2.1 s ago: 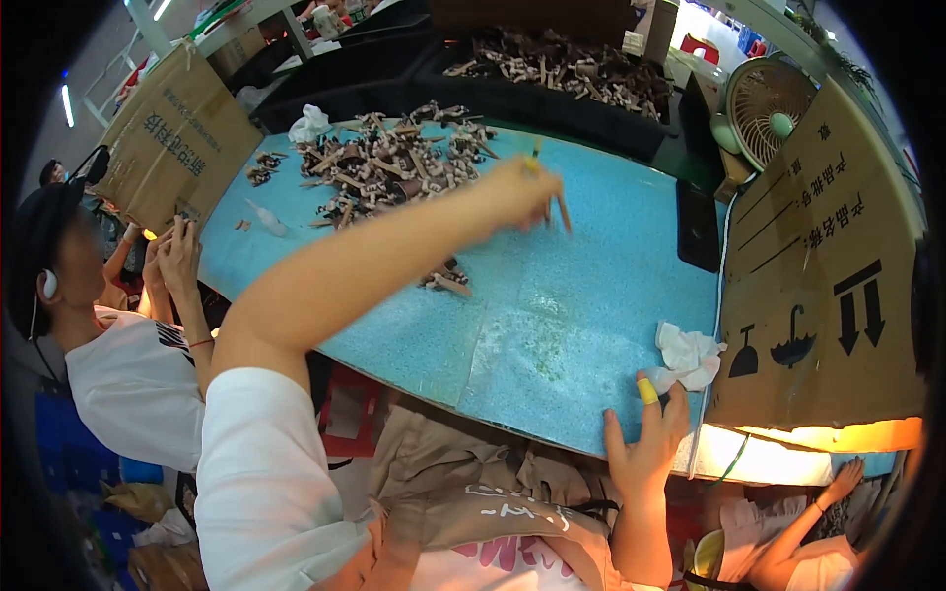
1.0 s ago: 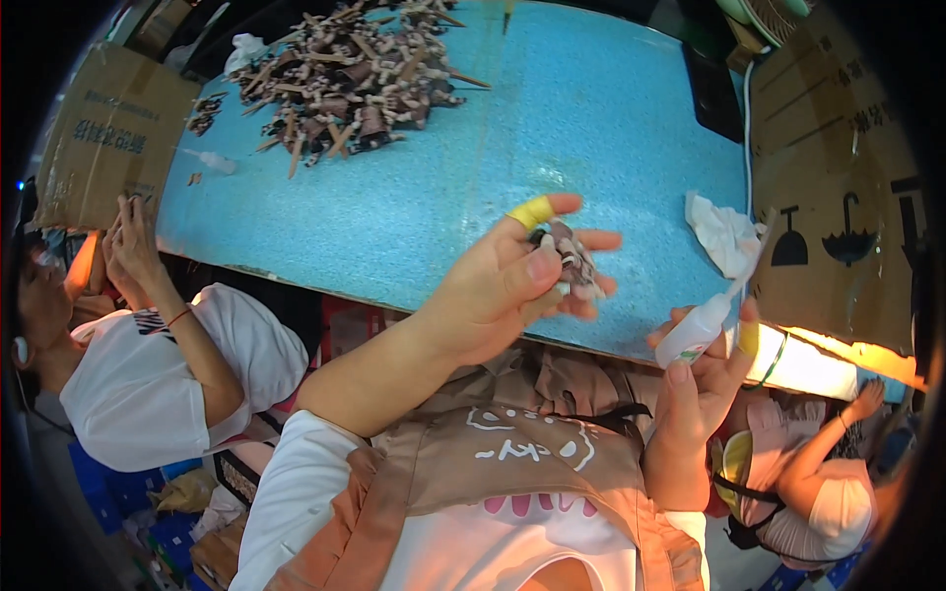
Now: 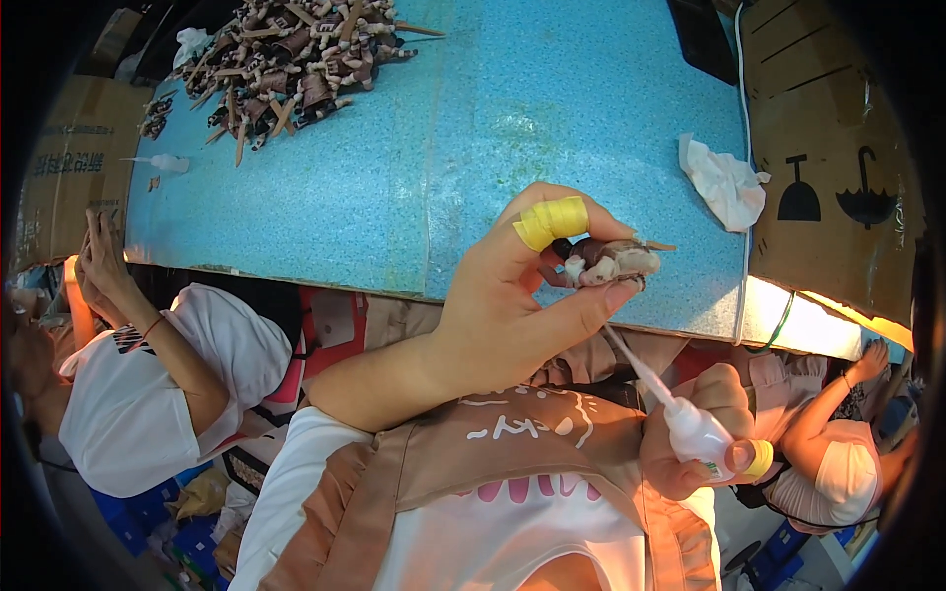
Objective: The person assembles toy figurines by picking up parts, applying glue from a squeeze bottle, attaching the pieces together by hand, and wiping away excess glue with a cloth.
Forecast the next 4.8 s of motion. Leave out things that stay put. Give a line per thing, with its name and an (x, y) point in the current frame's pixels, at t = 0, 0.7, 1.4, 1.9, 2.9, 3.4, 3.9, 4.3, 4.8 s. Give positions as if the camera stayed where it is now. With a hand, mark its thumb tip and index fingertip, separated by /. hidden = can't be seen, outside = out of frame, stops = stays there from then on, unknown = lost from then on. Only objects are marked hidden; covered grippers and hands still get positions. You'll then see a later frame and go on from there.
brown warrior figurine with sword: (603, 263) (610, 264) (605, 263) (607, 264) (540, 234) (587, 269) (585, 269) (624, 293) (607, 304)
white glue squeeze bottle: (698, 434) (701, 420) (714, 420) (712, 424) (679, 228) stops
small beige figurine collar piece: hidden hidden hidden hidden hidden hidden hidden (708, 325) (664, 307)
left hand: (612, 298)/(627, 235) (606, 300)/(622, 239) (600, 295)/(612, 239) (613, 298)/(617, 231) (535, 243)/(532, 196) (583, 272)/(586, 238) (586, 288)/(599, 239) (624, 324)/(640, 263) (610, 335)/(619, 279)
right hand: (683, 489)/(734, 445) (692, 471)/(731, 444) (705, 467)/(740, 436) (702, 466)/(741, 443) (690, 252)/(725, 243) (813, 194)/(818, 189) (833, 294)/(841, 292) (694, 342)/(716, 313) (657, 322)/(694, 310)

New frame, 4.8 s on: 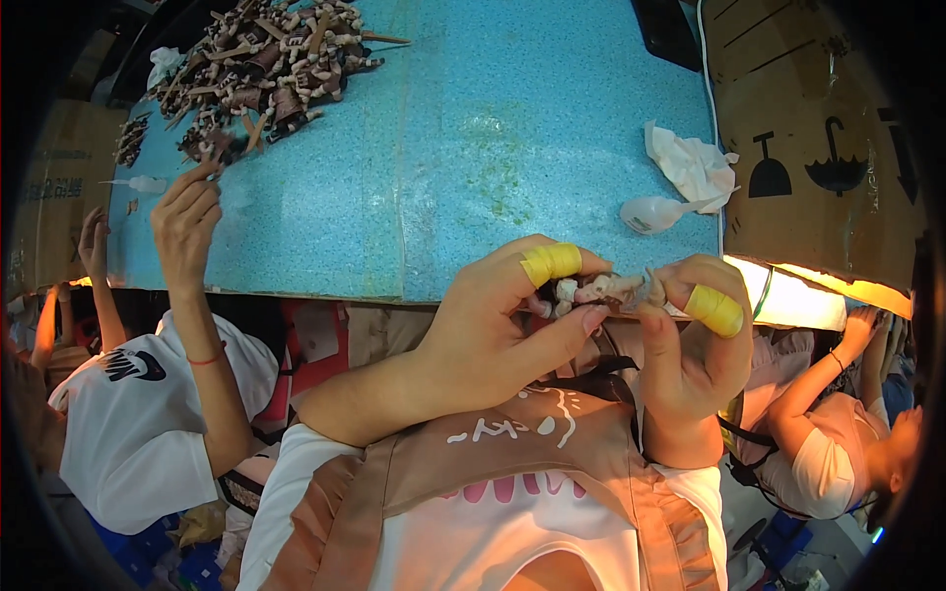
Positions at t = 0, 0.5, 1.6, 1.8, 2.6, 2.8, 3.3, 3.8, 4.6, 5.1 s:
brown warrior figurine with sword: (585, 293) (591, 292) (588, 284) (599, 294) (598, 305) (595, 309) (587, 308) (587, 314) (506, 108) hidden
small beige figurine collar piece: (641, 290) (630, 293) (619, 283) (617, 276) (598, 274) (601, 281) (583, 326) (577, 343) hidden hidden
left hand: (591, 322)/(595, 268) (585, 317)/(601, 260) (584, 306)/(600, 262) (589, 322)/(603, 259) (609, 369)/(588, 249) (600, 378)/(591, 252) (580, 364)/(599, 241) (585, 368)/(616, 248) (506, 82)/(502, 58) unknown
right hand: (636, 306)/(672, 290) (617, 315)/(647, 300) (615, 312)/(630, 288) (626, 301)/(639, 274) (582, 377)/(621, 261) (581, 377)/(620, 271) (591, 345)/(623, 280) (596, 337)/(618, 297) (620, 270)/(652, 220) (599, 258)/(625, 202)

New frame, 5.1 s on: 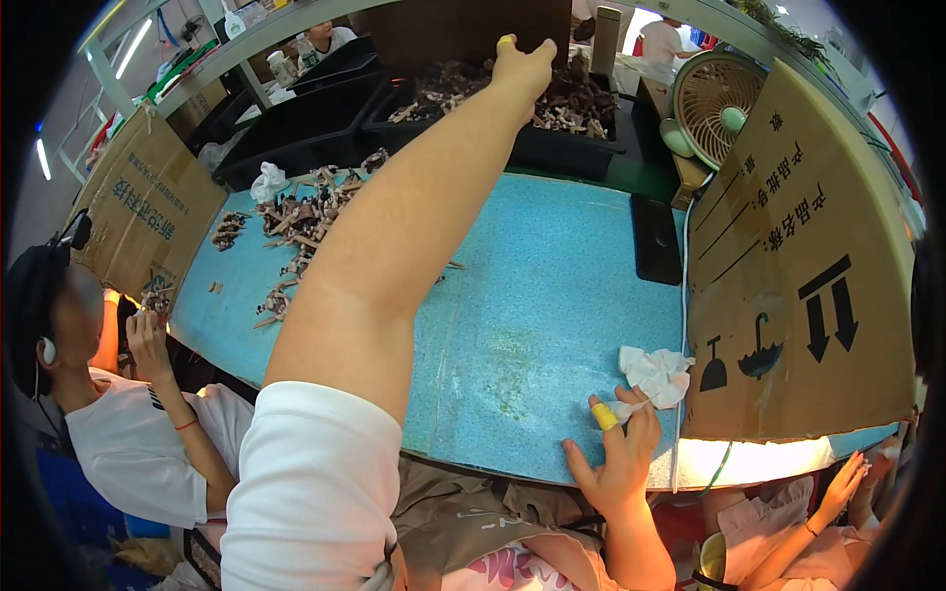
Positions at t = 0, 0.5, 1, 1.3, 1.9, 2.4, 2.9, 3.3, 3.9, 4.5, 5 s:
brown warrior figurine with sword: (420, 269) (420, 269) (456, 295) (544, 428) (564, 452) (559, 451) (559, 450) (554, 445) (555, 445) (562, 448) (531, 431)
white glue squeeze bottle: (621, 411) (613, 417) (626, 440) (627, 482) (617, 552) (603, 547) (607, 541) (616, 543) (609, 542) (603, 542) (636, 441)
left hand: (548, 52)/(515, 48) (414, 277)/(413, 230) (440, 313)/(442, 281) (524, 421)/(544, 402) (548, 470)/(559, 434) (548, 469)/(554, 435) (551, 470)/(557, 436) (547, 467)/(552, 430) (549, 465)/(550, 425) (548, 466)/(555, 427) (529, 446)/(532, 411)
right hand: (572, 444)/(594, 404) (581, 442)/(592, 410) (611, 450)/(645, 413) (626, 504)/(636, 436) (604, 576)/(646, 557) (594, 572)/(622, 560) (600, 568)/(624, 557) (608, 568)/(634, 558) (603, 568)/(627, 556) (593, 567)/(619, 557) (616, 457)/(636, 429)

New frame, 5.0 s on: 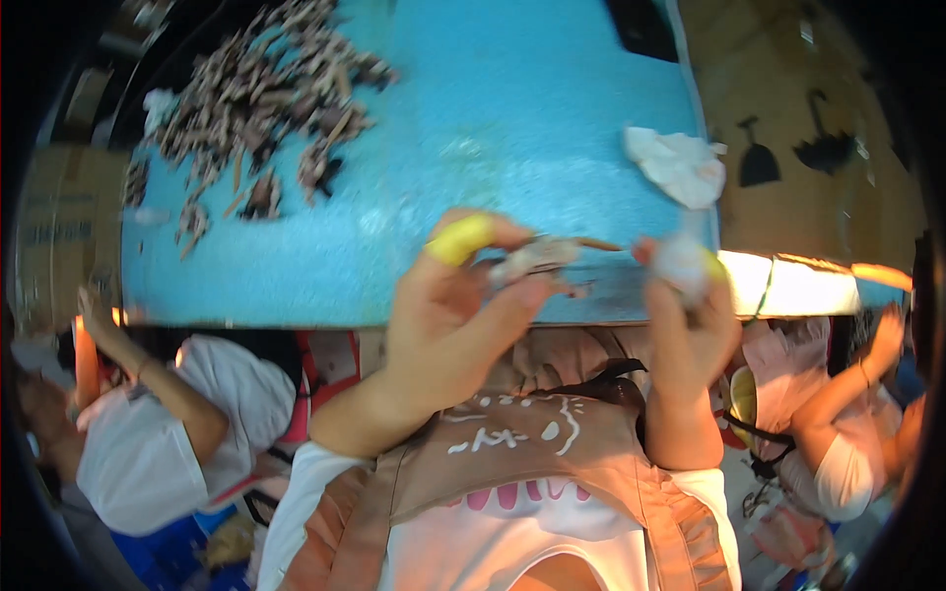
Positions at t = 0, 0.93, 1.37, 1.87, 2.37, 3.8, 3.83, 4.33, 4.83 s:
brown warrior figurine with sword: (535, 263) (533, 288) (536, 294) (557, 315) (586, 343) (596, 340) (596, 341) (592, 343) (585, 353)
white glue squeeze bottle: (683, 263) (637, 221) stops
small beige figurine collar piece: hidden hidden (786, 240) (782, 281) (712, 319) (635, 343) (634, 342) (616, 348) (617, 328)
left hand: (537, 287)/(529, 232) (523, 289)/(527, 240) (521, 294)/(529, 249) (552, 315)/(557, 266) (575, 340)/(589, 291) (595, 362)/(604, 319) (595, 360)/(604, 316) (580, 375)/(595, 320) (579, 364)/(600, 325)
right hand: (658, 287)/(677, 245) (791, 167)/(791, 161) (800, 238)/(790, 222) (790, 300)/(788, 280) (723, 333)/(729, 303) (633, 357)/(662, 346) (634, 355)/(664, 345) (620, 373)/(638, 369) (609, 359)/(620, 341)

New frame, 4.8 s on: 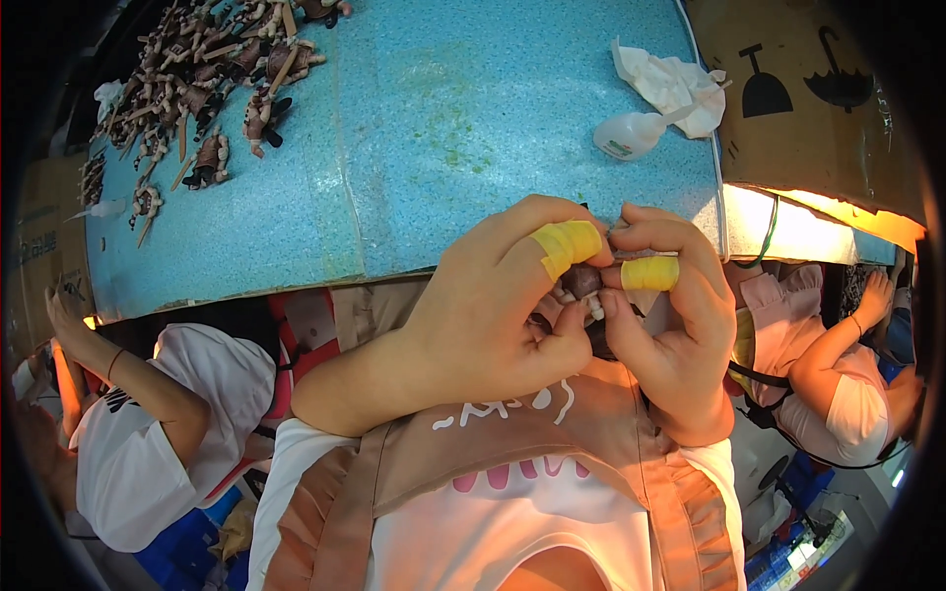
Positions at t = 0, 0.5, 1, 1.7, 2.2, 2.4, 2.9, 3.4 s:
brown warrior figurine with sword: (579, 288) (603, 271) (608, 293) (611, 275) (568, 262) (524, 153) hidden hidden
white glue squeeze bottle: (628, 136) (628, 136) (628, 136) (628, 136) (628, 136) (628, 136) (621, 144) (628, 161)
small beige figurine collar piece: (617, 256) (616, 232) (610, 251) (630, 248) (555, 266) hidden hidden hidden
left hand: (573, 301)/(597, 253) (602, 326)/(603, 205) (595, 375)/(599, 231) (589, 354)/(601, 200) (564, 280)/(576, 168) (515, 115)/(515, 80) unknown
right hand: (606, 295)/(620, 272) (596, 332)/(638, 213) (602, 361)/(623, 225) (609, 353)/(627, 223) (572, 311)/(612, 233) (609, 247)/(647, 172) (582, 220)/(599, 164) (598, 211)/(611, 186)

